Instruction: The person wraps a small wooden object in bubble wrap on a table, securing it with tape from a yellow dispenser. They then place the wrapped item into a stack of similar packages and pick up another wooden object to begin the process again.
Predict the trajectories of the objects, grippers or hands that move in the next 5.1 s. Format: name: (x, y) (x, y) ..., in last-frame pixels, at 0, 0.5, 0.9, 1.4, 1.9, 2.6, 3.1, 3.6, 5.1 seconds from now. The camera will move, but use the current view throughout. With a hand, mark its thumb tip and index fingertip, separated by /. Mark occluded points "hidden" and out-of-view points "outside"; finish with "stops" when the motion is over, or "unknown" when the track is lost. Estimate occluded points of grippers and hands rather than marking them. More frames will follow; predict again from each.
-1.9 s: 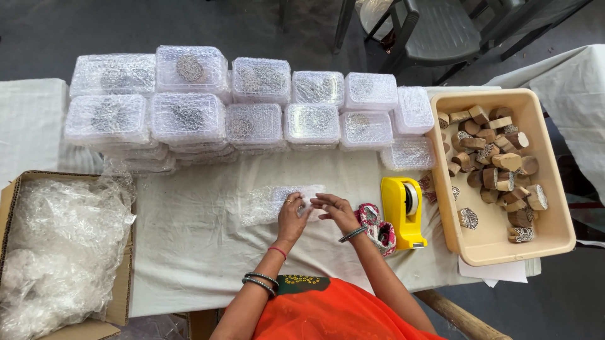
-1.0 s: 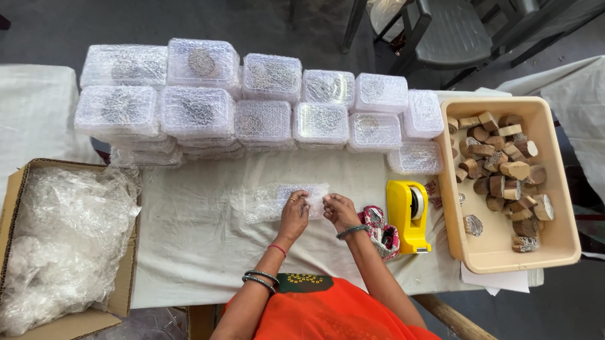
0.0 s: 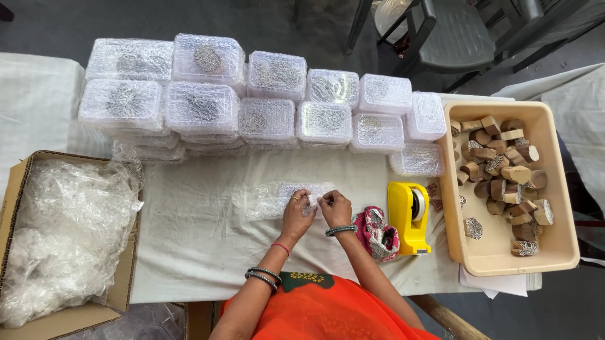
left hand: (316, 208)/(308, 207) (314, 208)/(308, 206) (311, 206)/(308, 204) (317, 207)/(309, 203) (315, 208)/(309, 206) (312, 202)/(310, 203) (317, 206)/(311, 203) (313, 200)/(311, 202) (304, 214)/(302, 197)
right hand: (320, 198)/(325, 199) (322, 197)/(325, 197) (326, 198)/(320, 195) (326, 202)/(319, 198) (315, 153)/(314, 151) (319, 199)/(321, 197) (320, 198)/(323, 202) (328, 193)/(328, 189) (312, 208)/(308, 190)

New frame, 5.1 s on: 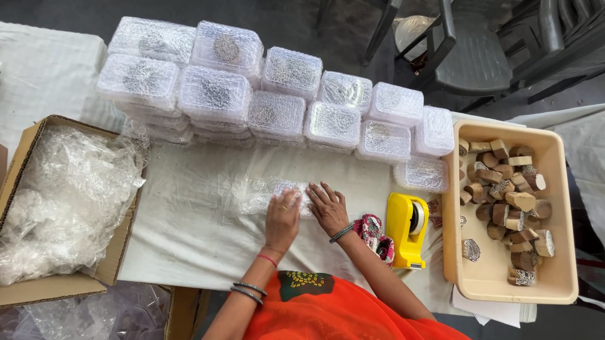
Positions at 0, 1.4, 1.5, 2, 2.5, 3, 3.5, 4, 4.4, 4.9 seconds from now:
left hand: (300, 211)/(301, 193) (306, 217)/(305, 204) (306, 216)/(305, 204) (301, 218)/(304, 206) (307, 218)/(305, 203) (308, 218)/(304, 197) (297, 212)/(303, 196) (294, 218)/(304, 202) (295, 218)/(299, 202) (279, 205)/(282, 196)
right hand: (309, 206)/(307, 188) (316, 192)/(317, 188) (316, 193)/(317, 191) (306, 188)/(311, 180) (314, 212)/(313, 196) (334, 196)/(335, 182) (327, 208)/(329, 195) (307, 211)/(310, 211) (300, 226)/(299, 214) (302, 216)/(301, 201)

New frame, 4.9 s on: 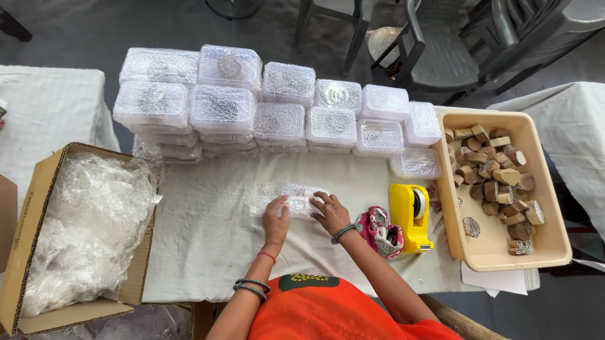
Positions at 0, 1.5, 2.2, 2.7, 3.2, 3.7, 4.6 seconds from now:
left hand: (290, 207)/(292, 198) (253, 206)/(253, 199) (275, 200)/(267, 204) (268, 191)/(275, 186) (267, 190)/(268, 172) (274, 202)/(274, 201) (276, 206)/(274, 202)

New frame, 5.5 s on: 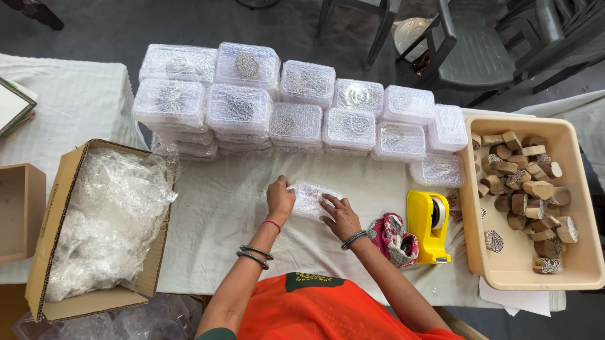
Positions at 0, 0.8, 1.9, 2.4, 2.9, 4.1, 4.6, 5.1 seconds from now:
strip of clear tape: hidden hidden hidden hidden hidden hidden (445, 233) (438, 257)
left hand: (293, 188)/(288, 185) (301, 202)/(306, 190) (321, 215)/(311, 190) (323, 227)/(323, 199) (317, 229)/(324, 203) (316, 224)/(321, 200) stops
right hand: (323, 219)/(320, 202) (321, 218)/(319, 201) (324, 217)/(319, 200) (321, 217)/(321, 200) (321, 217)/(325, 183) (438, 235)/(437, 236) (448, 240)/(451, 242) (438, 260)/(437, 265)

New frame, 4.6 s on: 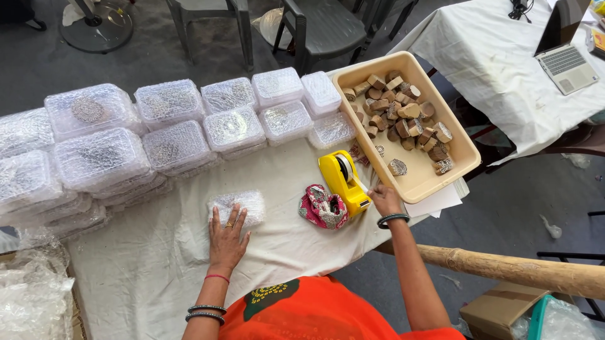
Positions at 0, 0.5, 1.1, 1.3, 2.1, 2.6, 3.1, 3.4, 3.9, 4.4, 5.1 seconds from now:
strip of clear tape: (364, 187) (367, 209) (376, 214) (356, 208) (243, 202) (242, 204) (241, 204) hidden hidden hidden hidden
right hand: (368, 191)/(372, 192) (368, 212)/(369, 216) (379, 217)/(385, 219) (358, 208)/(362, 210) (242, 199)/(248, 199) (240, 203)/(246, 199) (242, 206)/(259, 193) (249, 195)/(257, 176) (322, 209)/(322, 206) (252, 217)/(239, 210) (255, 219)/(242, 211)

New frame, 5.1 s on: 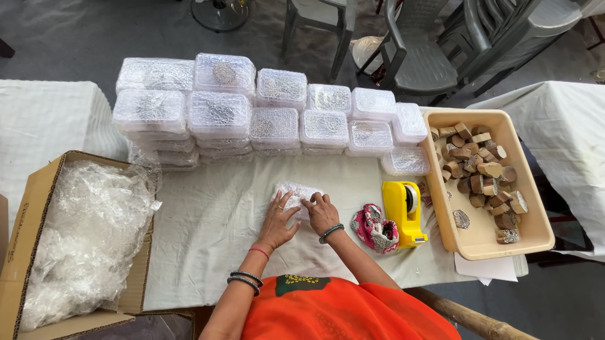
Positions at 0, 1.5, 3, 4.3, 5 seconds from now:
strip of clear tape: hidden (411, 220) (349, 224) (301, 199) hidden
right hand: (312, 211)/(302, 200) (414, 224)/(413, 225) (351, 225)/(352, 226) (301, 199)/(310, 192) (321, 188)/(327, 192)

